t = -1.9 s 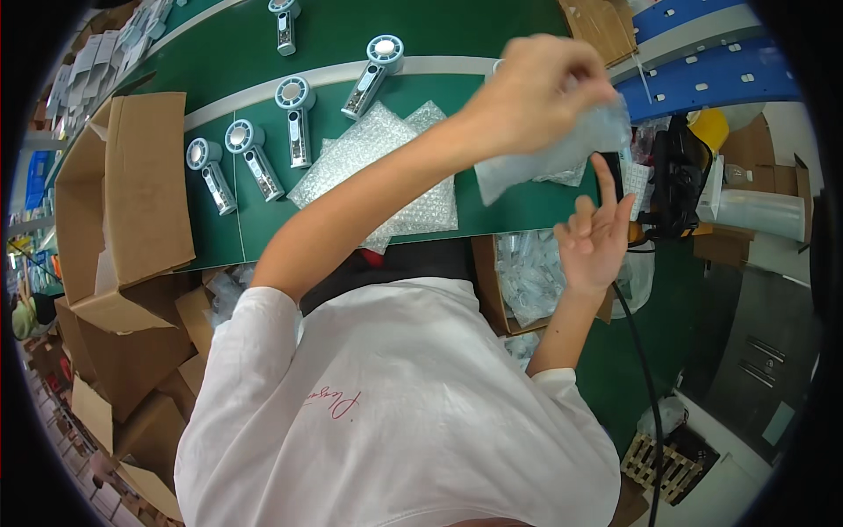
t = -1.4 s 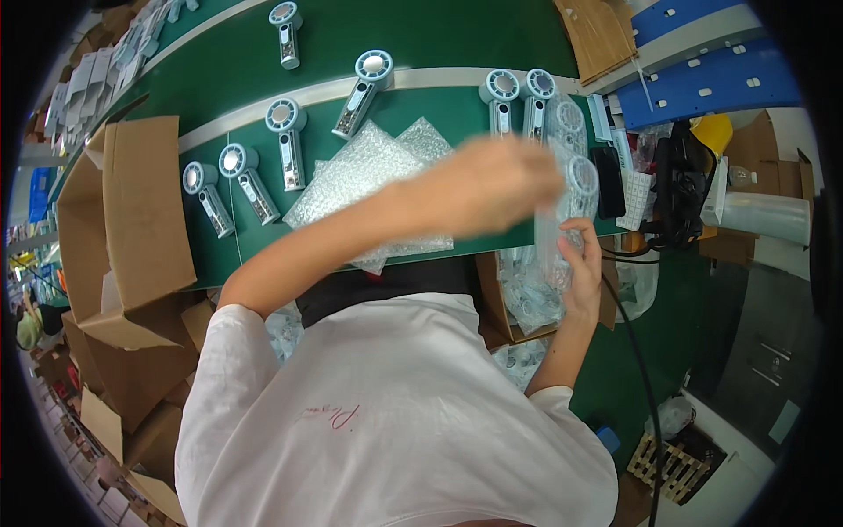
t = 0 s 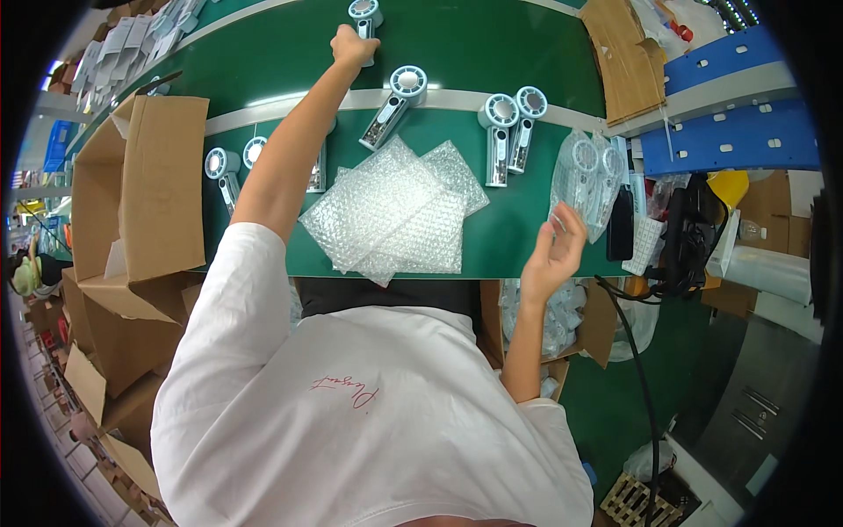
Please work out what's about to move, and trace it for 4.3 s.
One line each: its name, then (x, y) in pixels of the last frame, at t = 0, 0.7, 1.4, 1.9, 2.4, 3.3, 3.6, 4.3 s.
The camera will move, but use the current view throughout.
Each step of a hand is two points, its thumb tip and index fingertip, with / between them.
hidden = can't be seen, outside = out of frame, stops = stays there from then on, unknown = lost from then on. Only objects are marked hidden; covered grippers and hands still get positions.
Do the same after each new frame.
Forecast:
light blue handheld fan: (365, 26) (479, 230) (467, 211) (424, 216) (433, 223) (559, 208) (548, 182) (535, 188)
clear bubble wrap bag: (370, 204) (365, 201) (354, 223) (351, 225) (366, 197) (550, 218) (544, 192) (530, 194)
clear bubble wrap bag: hidden hidden (416, 196) (416, 196) (416, 196) (416, 196) (420, 200) (429, 222)
left hand: (367, 35)/(349, 24) (418, 221)/(421, 182) (414, 223)/(404, 223) (388, 210)/(389, 205) (441, 224)/(442, 224) (496, 241)/(486, 224) (464, 225)/(461, 207) (415, 167)/(408, 144)
right hand: (548, 227)/(566, 207) (468, 242)/(470, 199) (458, 240)/(472, 199) (442, 243)/(445, 211) (457, 246)/(460, 204) (547, 239)/(549, 211) (540, 210)/(542, 183) (519, 135)/(532, 130)

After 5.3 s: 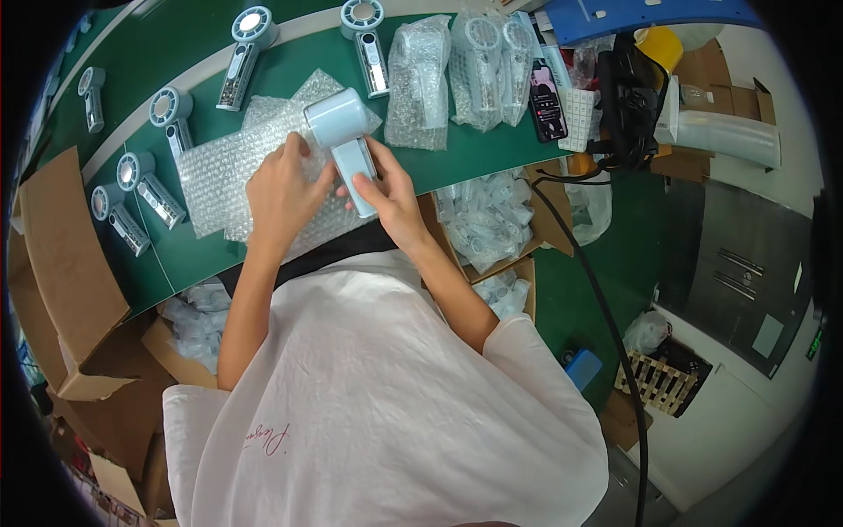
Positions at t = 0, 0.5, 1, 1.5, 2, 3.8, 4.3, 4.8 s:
light blue handheld fan: (345, 145) (359, 143) (346, 161) (324, 125) (440, 64) (459, 55) stops
light blue handheld fan: (92, 97) (92, 97) (92, 97) (92, 97) (92, 97) (148, 83) (148, 164) (191, 164)
clear bubble wrap bag: (244, 171) (244, 160) (234, 164) (233, 109) (431, 93) (457, 61) stops
left hand: (318, 166)/(307, 155) (312, 182)/(309, 180) (296, 167)/(297, 172) (320, 136)/(317, 140) (426, 41)/(426, 43) (171, 82)/(167, 62) (206, 212)/(181, 161) (244, 218)/(204, 166)
right hand: (354, 179)/(357, 142) (368, 179)/(368, 137) (360, 192)/(362, 149) (355, 158)/(356, 111) (555, 163)/(483, 106) unknown

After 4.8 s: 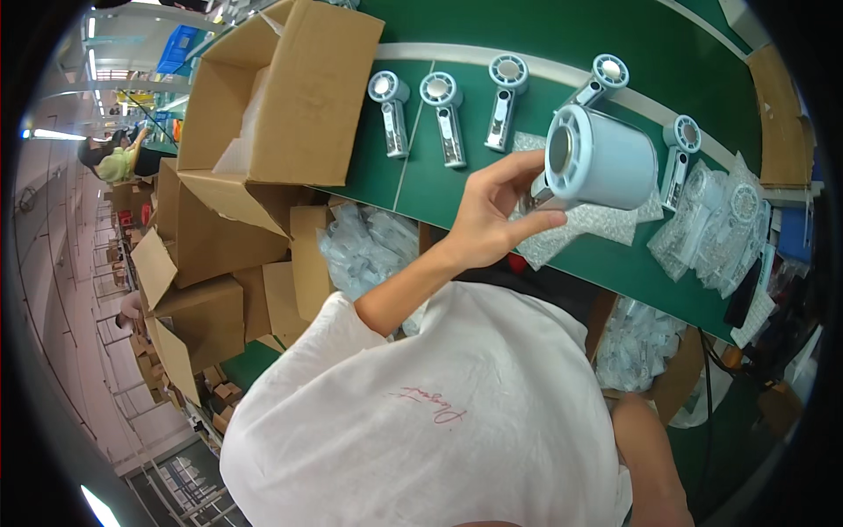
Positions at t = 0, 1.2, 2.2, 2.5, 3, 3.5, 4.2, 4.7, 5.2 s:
light blue handheld fan: (589, 165) (663, 258) (625, 240) (618, 237) (648, 251) (719, 257) (727, 307) (760, 319) (760, 217)
light blue handheld fan: (678, 158) (678, 158) (678, 158) (678, 158) (678, 158) (678, 158) (678, 158) (683, 148) (673, 142)
clear bubble wrap bag: (593, 217) (549, 168) (548, 169) (551, 172) (602, 162) (726, 200) (718, 281) (757, 312) (757, 218)
left hand: (550, 223)/(558, 161) (594, 225)/(591, 203) (583, 204)/(583, 205) (581, 190)/(583, 193) (638, 232)/(640, 233) (680, 254)/(683, 253) (736, 345)/(727, 344) (708, 199)/(710, 191) (679, 169)/(683, 158)

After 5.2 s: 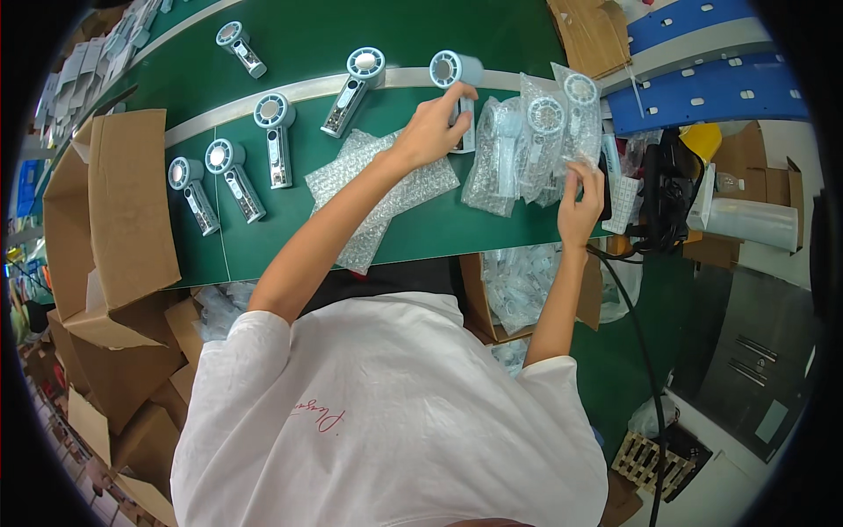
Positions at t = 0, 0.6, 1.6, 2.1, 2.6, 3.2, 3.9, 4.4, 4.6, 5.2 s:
light blue handheld fan: (457, 95) (458, 193) (460, 195) (465, 194) (427, 201) (486, 171) (484, 153) (470, 126) (448, 125) (448, 125)
light blue handheld fan: (241, 49) (241, 49) (241, 49) (241, 49) (241, 49) (241, 49) (241, 49) (369, 18) (362, 1) (452, 173)
clear bubble wrap bag: (389, 178) (389, 178) (350, 183) (343, 187) (333, 186) (429, 114) (481, 144) (463, 131) (436, 130) (436, 130)
clear bubble wrap bag: (358, 237) (358, 237) (358, 237) (358, 237) (358, 237) (358, 237) (358, 237) (358, 237) (358, 237) (352, 198)
left hand: (469, 117)/(472, 104) (431, 185)/(430, 173) (408, 196)/(400, 190) (401, 186)/(395, 185) (381, 184)/(381, 190) (460, 179)/(451, 180) (480, 95)/(492, 84) (350, 16)/outside (347, 4)/outside (402, 190)/(391, 163)
right hand: (574, 175)/(572, 166) (451, 218)/(444, 185) (468, 217)/(468, 193) (470, 216)/(471, 192) (444, 224)/(439, 195) (501, 179)/(485, 160) (501, 153)/(479, 131) (476, 185)/(474, 162) (501, 185)/(514, 150) (485, 200)/(443, 184)

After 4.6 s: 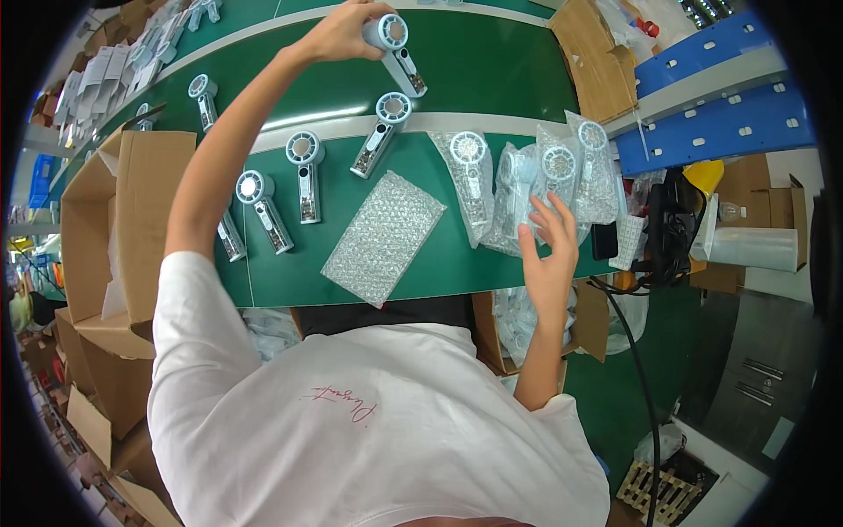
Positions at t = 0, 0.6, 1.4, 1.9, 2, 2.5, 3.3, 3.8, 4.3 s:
light blue handheld fan: (395, 50) (480, 222) (483, 260) (505, 265) (498, 262) (462, 256) (448, 267) (414, 273) (435, 278)
clear bubble wrap bag: (383, 238) (381, 237) (373, 241) (399, 271) (384, 269) (359, 244) (353, 236) (356, 236) (368, 231)
left hand: (378, 48)/(396, 18) (425, 232)/(416, 206) (422, 265)/(418, 258) (371, 249)/(366, 245) (343, 238)/(338, 232) (412, 255)/(403, 241) (400, 244)/(392, 243) (383, 243)/(377, 252) (418, 251)/(410, 257)
right hand: (517, 231)/(529, 198) (503, 245)/(464, 228) (513, 273)/(478, 260) (534, 275)/(502, 256) (534, 274)/(503, 255) (495, 273)/(488, 251) (464, 287)/(470, 262) (447, 284)/(445, 260) (457, 284)/(457, 252)

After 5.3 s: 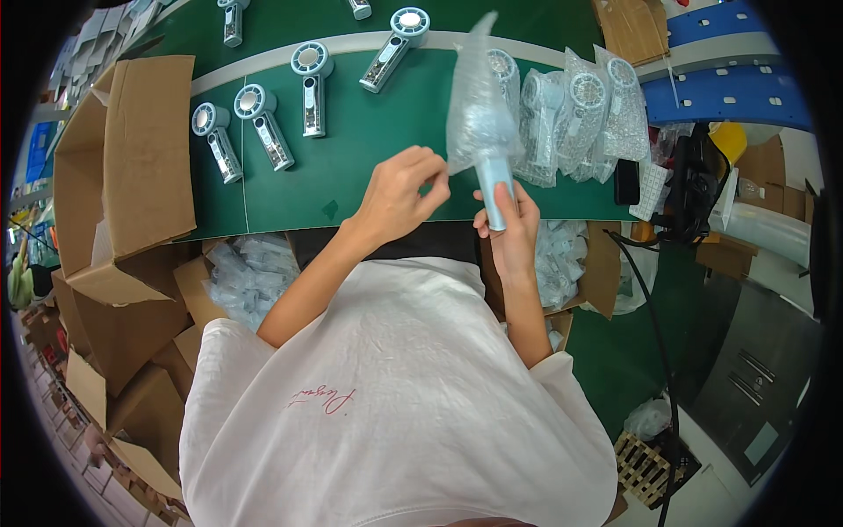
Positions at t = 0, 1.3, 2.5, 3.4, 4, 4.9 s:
blue fan in bubble wrap: hidden hidden (561, 148) (341, 408) hidden hidden
light blue handheld fan: (539, 121) (535, 120) (553, 132) (334, 410) hidden hidden
light blue handheld fan: (582, 113) (575, 112) (586, 112) (623, 93) (606, 116) (574, 155)
light blue handheld fan: (622, 100) (622, 100) (617, 108) (613, 77) (625, 103) (616, 139)
light blue handheld fan: (490, 158) (496, 126) (496, 126) hidden hidden hidden
clear bubble wrap bag: (536, 129) (531, 131) (554, 138) (338, 410) hidden hidden
clear bubble wrap bag: (581, 116) (573, 115) (585, 116) (623, 94) (605, 116) (574, 162)
clear bubble wrap bag: (623, 107) (623, 107) (616, 113) (613, 77) (625, 103) (616, 142)
clear bubble wrap bag: (478, 105) (488, 120) (488, 120) hidden hidden hidden
left hand: (438, 180)/(434, 181) (515, 137)/(521, 132) (534, 140)/(545, 132) (324, 413)/(327, 409) (298, 355)/(292, 352) (562, 145)/(578, 138)
right hand: (492, 190)/(485, 181) (552, 144)/(581, 143) (575, 143)/(618, 140) (590, 110)/(624, 115) (604, 153)/(603, 143) (594, 174)/(613, 165)

